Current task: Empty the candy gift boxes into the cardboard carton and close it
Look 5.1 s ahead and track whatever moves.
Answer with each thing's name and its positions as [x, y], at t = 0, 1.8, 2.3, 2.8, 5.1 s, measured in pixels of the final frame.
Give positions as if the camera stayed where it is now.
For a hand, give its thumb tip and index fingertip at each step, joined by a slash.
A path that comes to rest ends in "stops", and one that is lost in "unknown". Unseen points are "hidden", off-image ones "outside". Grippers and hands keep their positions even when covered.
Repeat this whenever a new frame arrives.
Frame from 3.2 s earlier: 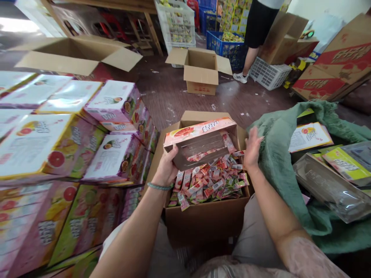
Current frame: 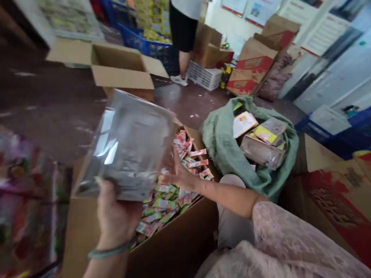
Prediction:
purple passion fruit candy gift box: hidden outside outside outside [160, 188]

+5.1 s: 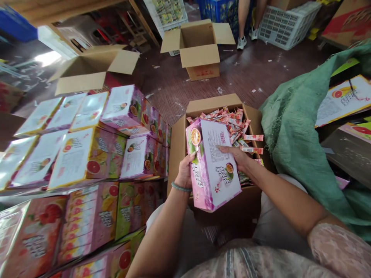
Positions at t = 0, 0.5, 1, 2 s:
purple passion fruit candy gift box: [212, 164] [207, 162] [219, 156] [206, 141]
left hand: [196, 154]/[197, 154] [198, 154]/[199, 149] [205, 139]/[216, 139] [160, 140]/[182, 136]
right hand: [215, 151]/[210, 149] [220, 136]/[229, 144] [227, 133]/[230, 142] [225, 147]/[231, 128]

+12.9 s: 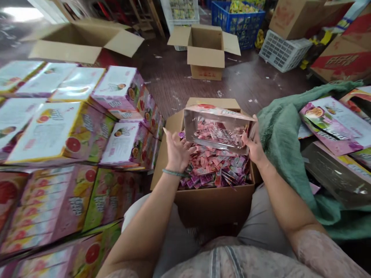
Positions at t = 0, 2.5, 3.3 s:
pink and yellow grapefruit candy gift box: [67, 260] outside outside
left hand: [170, 131]/[187, 129] [83, 270]/[63, 273] outside

